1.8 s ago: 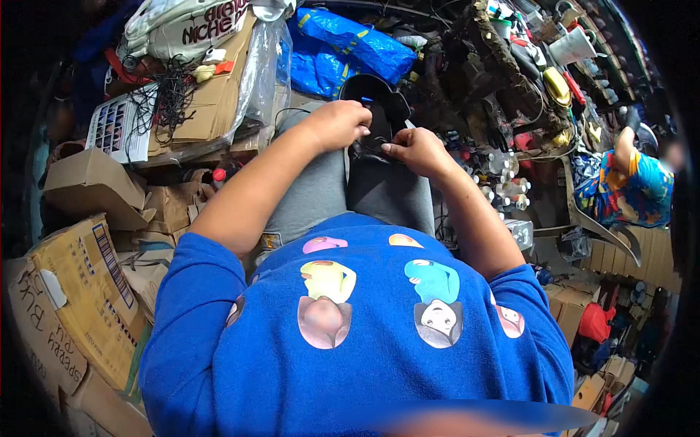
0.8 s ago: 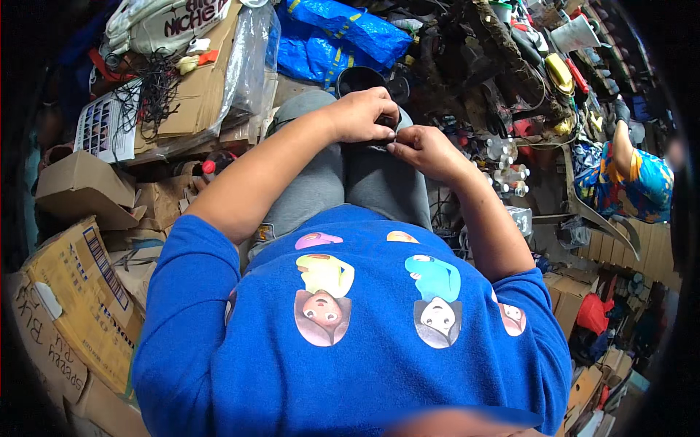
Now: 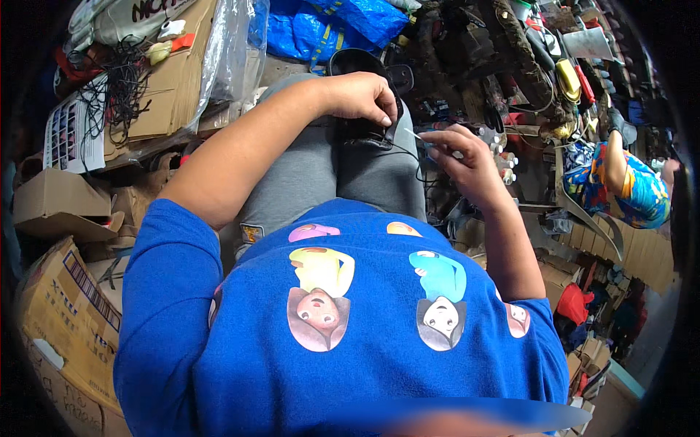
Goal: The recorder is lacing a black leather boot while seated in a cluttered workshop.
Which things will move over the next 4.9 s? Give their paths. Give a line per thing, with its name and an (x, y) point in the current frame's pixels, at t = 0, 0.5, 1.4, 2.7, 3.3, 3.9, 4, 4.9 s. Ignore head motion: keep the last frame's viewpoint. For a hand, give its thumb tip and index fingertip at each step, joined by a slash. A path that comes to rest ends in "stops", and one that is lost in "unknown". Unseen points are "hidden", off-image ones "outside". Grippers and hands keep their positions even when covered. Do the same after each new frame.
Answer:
black shoelace: (396, 146) (392, 143) (386, 139) (375, 137) (378, 137) (373, 138) (375, 141) (390, 144)
left hand: (386, 129)/(388, 124) (380, 127)/(387, 125) (376, 133)/(390, 129) (349, 135)/(360, 129) (359, 135)/(368, 131) (361, 139)/(359, 132) (365, 143)/(363, 136) (365, 137)/(367, 130)
right hand: (432, 154)/(423, 138) (419, 150)/(406, 137) (410, 143)/(400, 134) (408, 151)/(392, 141) (403, 152)/(390, 139) (388, 144)/(385, 136) (385, 145)/(385, 139) (422, 169)/(423, 161)

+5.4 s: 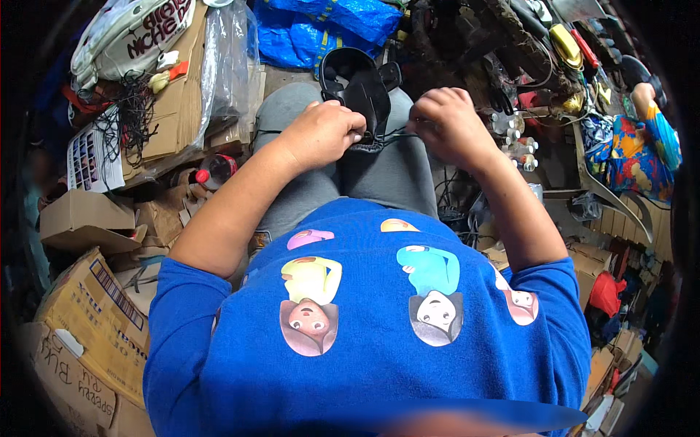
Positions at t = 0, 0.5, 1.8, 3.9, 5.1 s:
black shoelace: (383, 138) (362, 133) (365, 129) (358, 129) (367, 138)
left hand: (354, 138)/(355, 133) (264, 135)/(272, 129) (332, 127)/(346, 104) (258, 126)/(251, 130) (356, 150)/(356, 136)
right hand: (418, 124)/(419, 115) (449, 135)/(443, 129) (440, 133)/(438, 124) (553, 140)/(523, 104) (393, 96)/(378, 78)

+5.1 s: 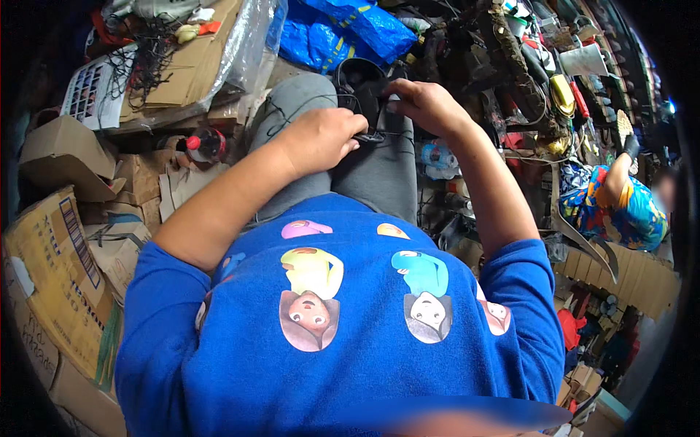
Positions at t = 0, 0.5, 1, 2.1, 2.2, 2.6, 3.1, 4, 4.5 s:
black leather boot: (363, 101) (361, 105) (370, 102) (378, 101) (379, 101) (368, 98) (368, 102) stops
black shoelace: (367, 137) (338, 121) (345, 111) (344, 120) (341, 130) (364, 136) (386, 140) (382, 137) (379, 135)
left hand: (355, 145)/(358, 132) (342, 66)/(332, 57) (339, 84)/(329, 69) (292, 120)/(295, 107) (285, 137)/(292, 125) (365, 114)/(375, 104) (386, 126)/(382, 115) (380, 123)/(388, 120) (382, 124)/(388, 122)
right hand: (398, 106)/(388, 86) (362, 134)/(377, 121) (378, 138)/(389, 139) (388, 128)/(400, 132) (388, 128)/(400, 134) (383, 125)/(397, 115) (401, 156)/(417, 163) (416, 150)/(406, 136) (412, 146)/(400, 131)

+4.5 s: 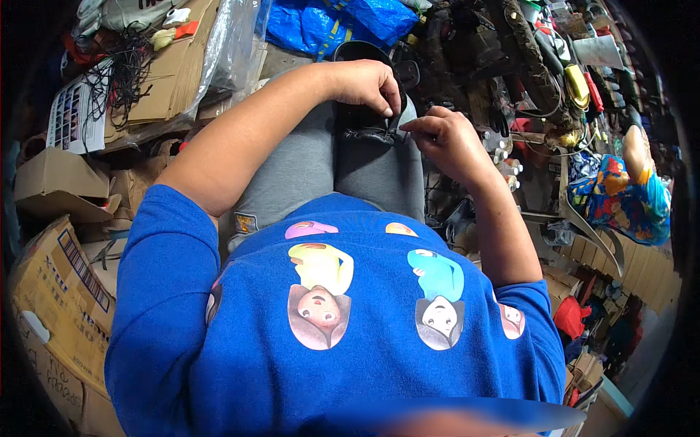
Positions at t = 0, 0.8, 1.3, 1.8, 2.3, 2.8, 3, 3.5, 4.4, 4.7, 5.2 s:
black shoelace: (383, 133) (373, 131) (356, 118) (361, 128) (376, 130) (376, 132) (378, 134) (376, 134) (383, 131) (391, 130) (400, 134)
left hand: (386, 120)/(392, 117) (319, 121)/(328, 99) (237, 72)/(257, 66) (307, 121)/(327, 114) (347, 122)/(364, 119) (349, 124)/(361, 124) (357, 122)/(368, 120) (355, 133)/(359, 124) (351, 124)/(349, 117) (371, 127)/(370, 120) (374, 128)/(375, 123)
right hand: (419, 143)/(406, 127) (404, 142)/(398, 131) (407, 153)/(393, 138) (405, 156)/(390, 138) (414, 143)/(393, 131) (406, 143)/(391, 132) (404, 144)/(390, 132) (397, 143)/(389, 127) (405, 137)/(409, 134) (418, 163)/(418, 154) (441, 103)/(445, 93)

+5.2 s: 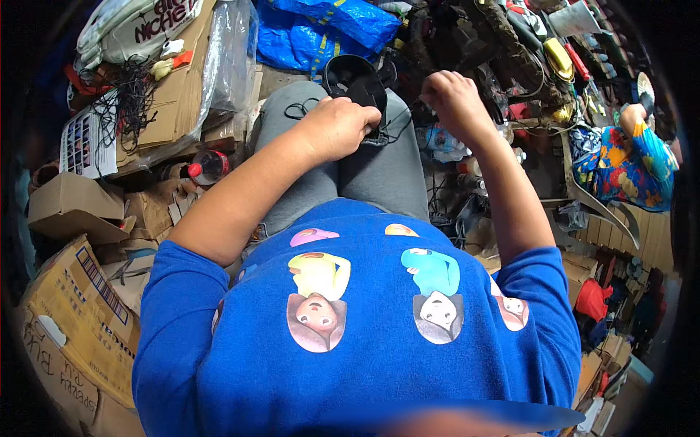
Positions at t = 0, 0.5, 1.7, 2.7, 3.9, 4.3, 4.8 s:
black leather boot: (360, 92) (355, 95) (353, 102) stops
black shoelace: (392, 133) (376, 134) (348, 127) (372, 132) (366, 134) (356, 119) (362, 121)
left hand: (366, 131)/(367, 126) (347, 132)/(354, 129) (89, 156)/(83, 151) (366, 128)/(375, 122) (361, 112)/(366, 93) (274, 138)/(260, 132) (291, 61)/(281, 92)
right hand: (427, 98)/(430, 89) (404, 132)/(400, 130) (539, 187)/(538, 183) (397, 133)/(391, 126) (387, 135)/(382, 127) (550, 136)/(503, 94) (459, 155)/(470, 163)

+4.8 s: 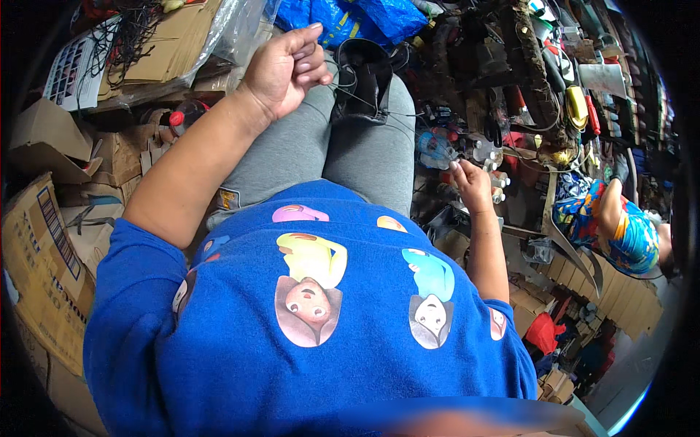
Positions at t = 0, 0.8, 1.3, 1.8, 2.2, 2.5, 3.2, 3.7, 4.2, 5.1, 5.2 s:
black leather boot: (362, 82) (362, 82) (373, 89) (368, 90) (367, 92) (366, 90) (367, 90) (366, 90) (366, 90) (376, 89) (368, 87)
black shoelace: (366, 106) (378, 109) (376, 138) (382, 142) (384, 146) (384, 141) (382, 138) (382, 135) (381, 133) (378, 120) (370, 117)
left hand: (315, 24)/(294, 53) (393, 65)/(376, 49) (397, 111)/(396, 96) (398, 113)/(391, 98) (392, 113)/(389, 102) (386, 117)/(391, 108) (380, 121)/(391, 116) (377, 121)/(392, 119) (378, 121)/(391, 119) outside unknown
right hand: (451, 165)/(460, 175) (488, 167)/(475, 161) (423, 135)/(418, 139) (402, 156)/(418, 163) (427, 165)/(423, 155) (416, 151)/(405, 136) (415, 146)/(405, 131) (415, 148)/(402, 133) (406, 143)/(395, 130) (396, 138)/(391, 129) (397, 137)/(390, 126)

